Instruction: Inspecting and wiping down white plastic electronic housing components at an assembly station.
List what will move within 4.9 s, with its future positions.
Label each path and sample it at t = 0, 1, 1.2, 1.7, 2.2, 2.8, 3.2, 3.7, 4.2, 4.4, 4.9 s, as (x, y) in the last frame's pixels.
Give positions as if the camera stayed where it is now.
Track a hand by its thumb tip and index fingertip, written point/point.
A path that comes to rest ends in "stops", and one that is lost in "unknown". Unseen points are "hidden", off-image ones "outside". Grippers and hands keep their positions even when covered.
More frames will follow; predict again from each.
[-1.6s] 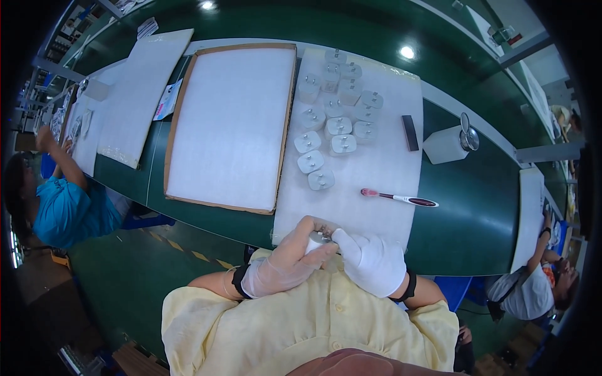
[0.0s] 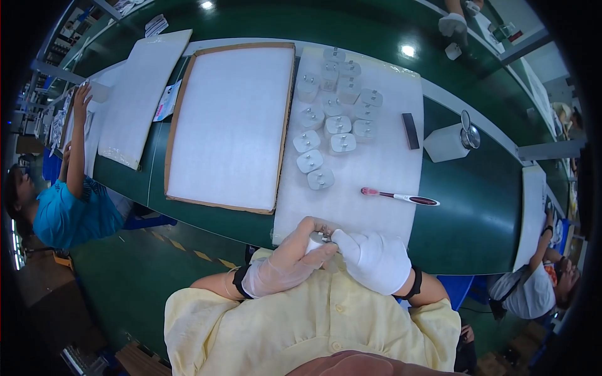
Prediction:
left hand: (333, 247)/(331, 235) (325, 243)/(334, 223) (325, 247)/(334, 223) (325, 252)/(333, 227) stops
right hand: (351, 255)/(336, 234) (345, 245)/(337, 231) (343, 247)/(335, 233) (339, 251)/(333, 238) (335, 252)/(336, 239) (340, 253)/(336, 242) (339, 250)/(337, 240) (338, 253)/(342, 246) (339, 249)/(334, 241) stops

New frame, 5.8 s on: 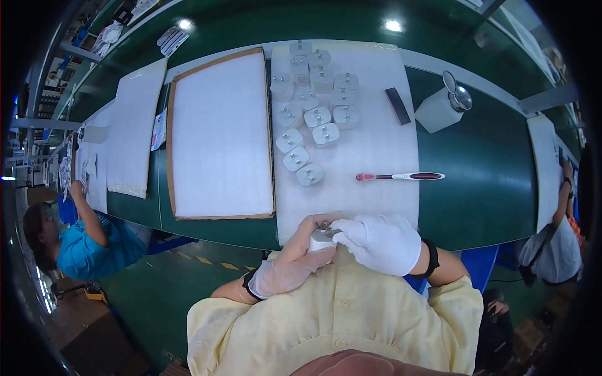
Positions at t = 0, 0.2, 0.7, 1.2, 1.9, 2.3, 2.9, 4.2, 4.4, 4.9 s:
white plug charger housing: (321, 241) (321, 240) (320, 241) (321, 246) (322, 243) (321, 242) (321, 241) (330, 209) stops
blade with yellow taped handle: (334, 231) (334, 232) (332, 235) (333, 238) (337, 234) (333, 234) (332, 234) (358, 199) stops
left hand: (332, 252)/(337, 221) (331, 251)/(335, 220) (330, 253)/(335, 222) (330, 256)/(335, 225) (331, 256)/(337, 225) (333, 251)/(336, 221) (332, 252)/(336, 222) (341, 221)/(334, 177) (339, 216)/(331, 168) (338, 218)/(331, 167)
right hand: (344, 239)/(340, 232) (344, 240)/(340, 231) (342, 241)/(340, 232) (346, 246)/(344, 238) (343, 242)/(339, 236) (343, 242)/(342, 233) (342, 242)/(341, 235) (346, 203)/(344, 184) (346, 200)/(341, 185) (347, 202)/(341, 189)

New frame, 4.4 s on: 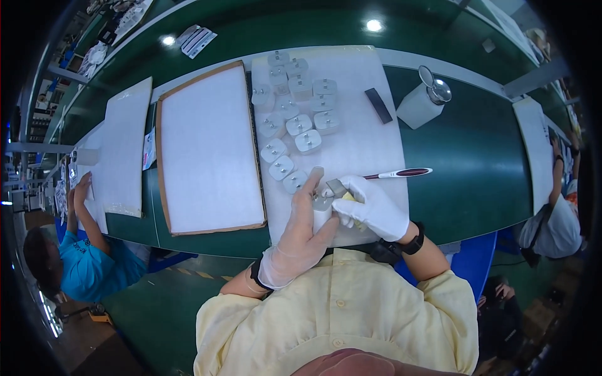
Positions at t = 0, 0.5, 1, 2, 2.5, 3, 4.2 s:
white plug charger housing: (322, 211) (321, 211) (316, 232) (317, 239) (314, 237) (314, 236) (173, 142)
blade with yellow taped handle: (346, 196) (347, 199) (346, 224) (363, 187) stops
left hand: (330, 220)/(318, 174) (329, 222)/(318, 173) (330, 238)/(329, 195) (328, 245)/(327, 194) (325, 247)/(328, 200) (325, 244)/(330, 202) (170, 138)/(179, 93)
right hand: (335, 204)/(329, 190) (336, 206)/(330, 193) (338, 231)/(333, 206) (333, 233)/(325, 221) (337, 228)/(326, 217) (333, 231)/(325, 222) (343, 191)/(344, 171)

